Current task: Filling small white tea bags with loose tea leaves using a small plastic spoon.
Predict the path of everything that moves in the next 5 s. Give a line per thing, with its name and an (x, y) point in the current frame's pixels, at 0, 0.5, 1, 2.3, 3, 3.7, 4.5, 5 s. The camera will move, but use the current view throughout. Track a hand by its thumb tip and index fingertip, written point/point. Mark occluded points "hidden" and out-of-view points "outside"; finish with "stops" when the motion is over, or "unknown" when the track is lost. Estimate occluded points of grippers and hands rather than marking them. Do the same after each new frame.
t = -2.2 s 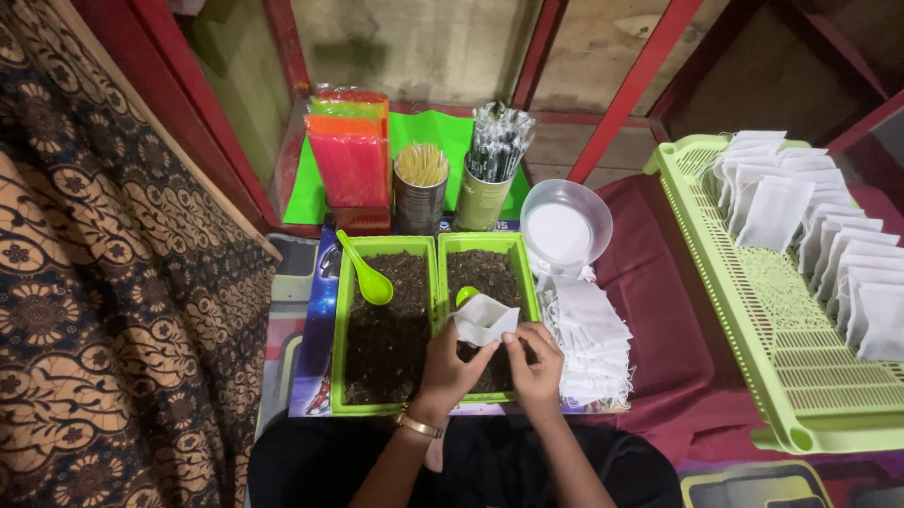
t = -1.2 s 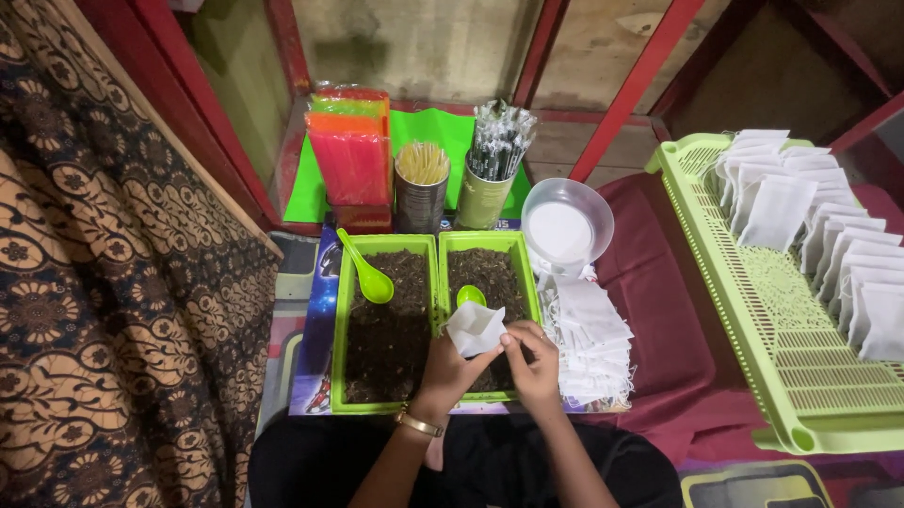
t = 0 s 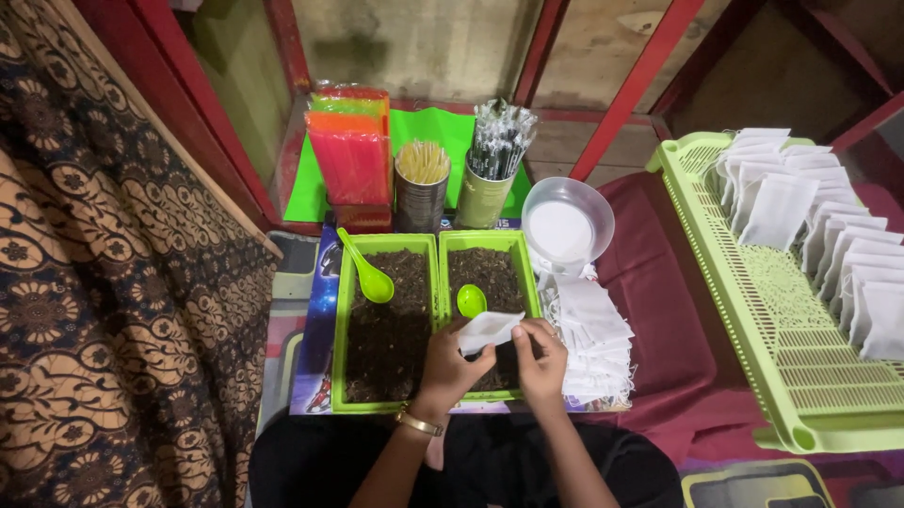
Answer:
small white tea bag: (487, 332) (492, 317) (493, 320) (498, 326) (495, 328) (491, 316) (495, 312) (499, 305)
left hand: (491, 342)/(488, 328) (503, 344)/(492, 332) (494, 339)/(491, 320) (489, 332)/(485, 319) (484, 335)/(480, 310) (497, 335)/(486, 314) (490, 331)/(471, 301) (501, 343)/(466, 292)

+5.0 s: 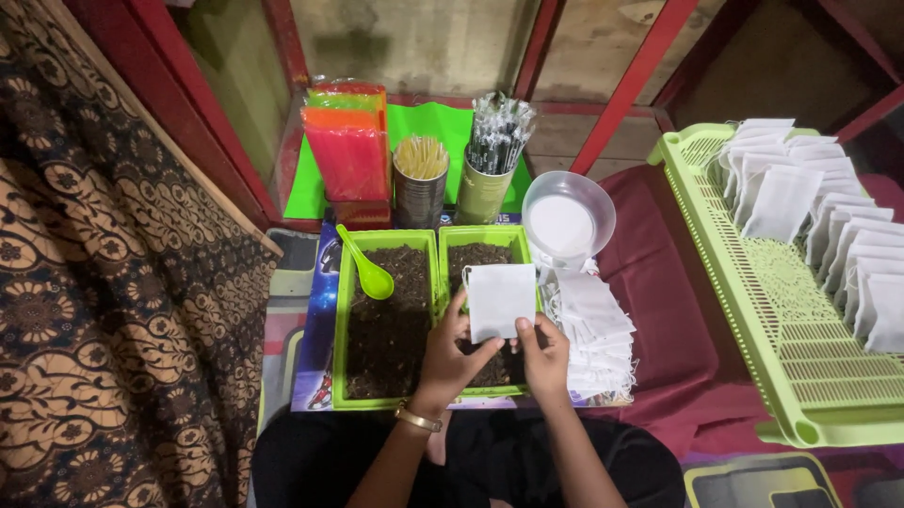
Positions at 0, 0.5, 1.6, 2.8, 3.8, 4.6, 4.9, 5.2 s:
small white tea bag: (500, 301) (499, 308) (499, 306) (495, 305) (494, 310) (498, 321) stops
left hand: (502, 339)/(466, 288) (490, 336)/(477, 296) (488, 322)/(483, 334) (493, 329)/(479, 346) (486, 329)/(483, 311) (500, 337)/(481, 306) stops
right hand: (522, 318)/(513, 330) (507, 327)/(506, 321) (511, 326)/(506, 326) (508, 326)/(504, 337) (500, 326)/(500, 335) (507, 335)/(504, 337) (509, 324)/(503, 332) (510, 324)/(505, 333)

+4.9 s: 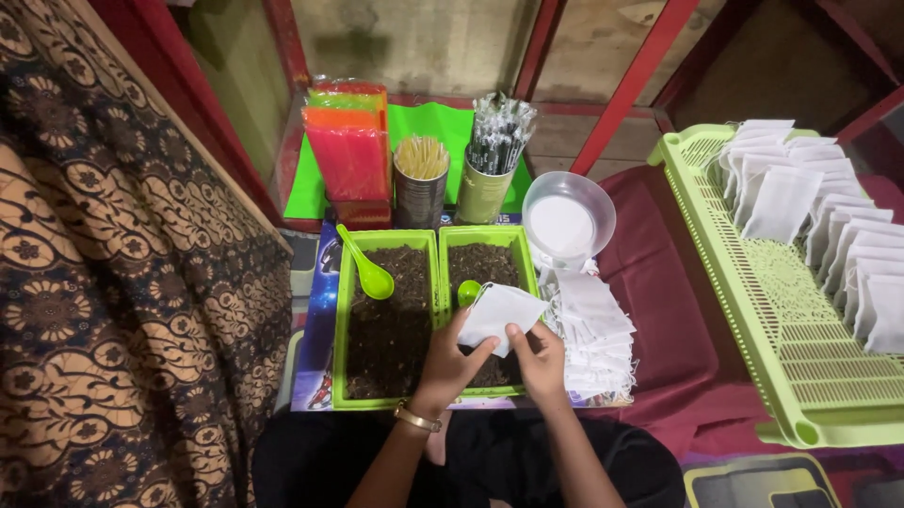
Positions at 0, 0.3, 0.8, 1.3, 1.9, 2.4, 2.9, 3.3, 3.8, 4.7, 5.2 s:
small white tea bag: (501, 317) (502, 318) (497, 317) (493, 320) (500, 329) (503, 336) (494, 329) (495, 332) (491, 328) (494, 328) (493, 335)
left hand: (503, 340)/(480, 308) (504, 339)/(481, 303) (466, 317)/(463, 286) (456, 310)/(457, 289) (504, 342)/(505, 315) (499, 334)/(500, 329) (482, 323)/(488, 319) (483, 325)/(491, 323) (472, 318)/(477, 315) (483, 323)/(489, 317) (495, 355)/(496, 296)

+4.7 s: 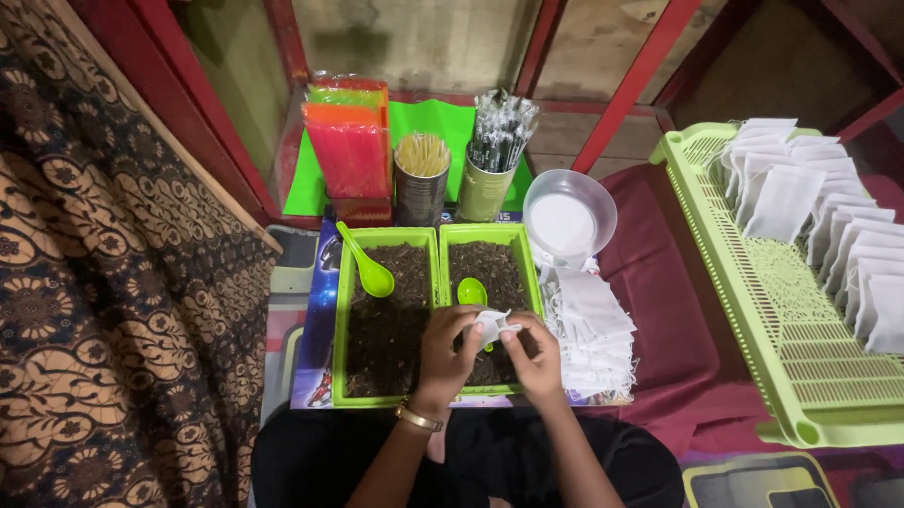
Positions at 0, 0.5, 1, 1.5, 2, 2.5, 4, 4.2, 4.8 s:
small white tea bag: (493, 326) (493, 333) (474, 331) (439, 317) stops
green plastic spoon: (473, 296) (473, 296) (473, 296) (470, 305) (489, 312) (484, 305) (492, 322) (491, 317) (484, 306)
left hand: (483, 320)/(489, 314) (494, 353)/(495, 294) (485, 335)/(470, 309) (448, 316)/(424, 285) (450, 316)/(426, 285) (458, 315)/(435, 286) stops
right hand: (501, 331)/(502, 325) (508, 337)/(505, 328) (508, 341)/(495, 313) (477, 350)/(461, 339) (513, 323)/(504, 320) (501, 328)/(483, 313) (512, 327)/(501, 315) (516, 325)/(502, 315) (487, 330)/(479, 320)

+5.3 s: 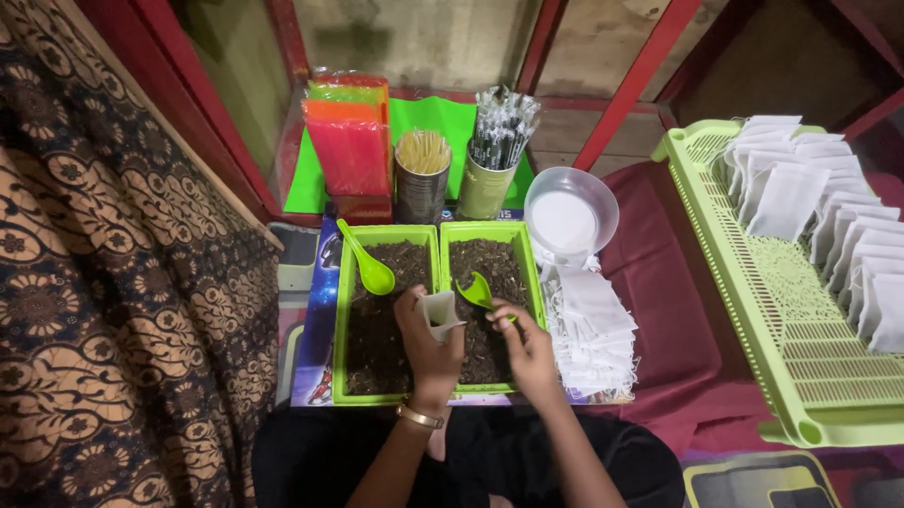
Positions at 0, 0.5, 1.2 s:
green plastic spoon: (484, 299) (511, 302) (508, 304)
right hand: (506, 320)/(493, 316) (548, 317)/(533, 308) (544, 346)/(530, 330)

